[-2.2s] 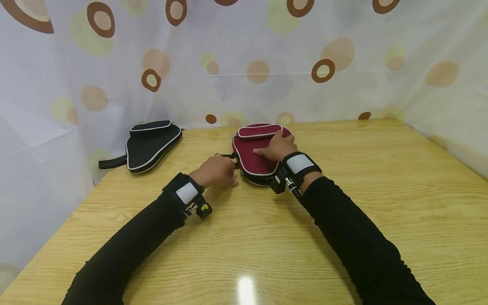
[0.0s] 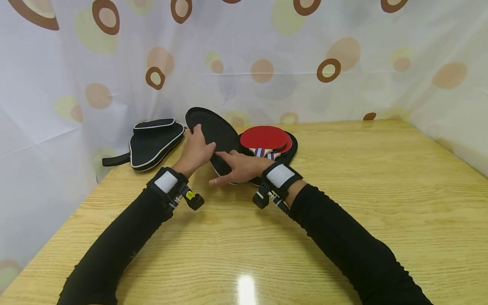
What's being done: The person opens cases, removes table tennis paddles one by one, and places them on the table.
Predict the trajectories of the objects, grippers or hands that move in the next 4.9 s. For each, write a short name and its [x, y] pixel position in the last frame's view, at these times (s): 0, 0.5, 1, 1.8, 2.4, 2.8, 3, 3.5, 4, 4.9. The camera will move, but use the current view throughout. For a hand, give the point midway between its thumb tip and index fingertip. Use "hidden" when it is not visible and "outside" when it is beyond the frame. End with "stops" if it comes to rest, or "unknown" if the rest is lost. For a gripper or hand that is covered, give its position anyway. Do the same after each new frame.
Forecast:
red table tennis paddle: [262, 141] [262, 141] [262, 141] [264, 138] [263, 138] [263, 138] [263, 138] [266, 136] [292, 128] [324, 139]
left hand: [213, 134] [214, 156] [221, 167] [227, 172] stops
right hand: [220, 166] [220, 172] [221, 175] [248, 151] [262, 157] [260, 159] [261, 160] [267, 157] [298, 148] [329, 155]

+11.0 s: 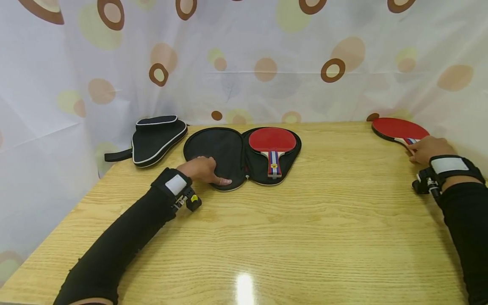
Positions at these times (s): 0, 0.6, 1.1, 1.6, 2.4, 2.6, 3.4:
red table tennis paddle: [272, 144] [272, 144] [272, 144] [272, 144] [273, 141] [276, 140] [335, 136]

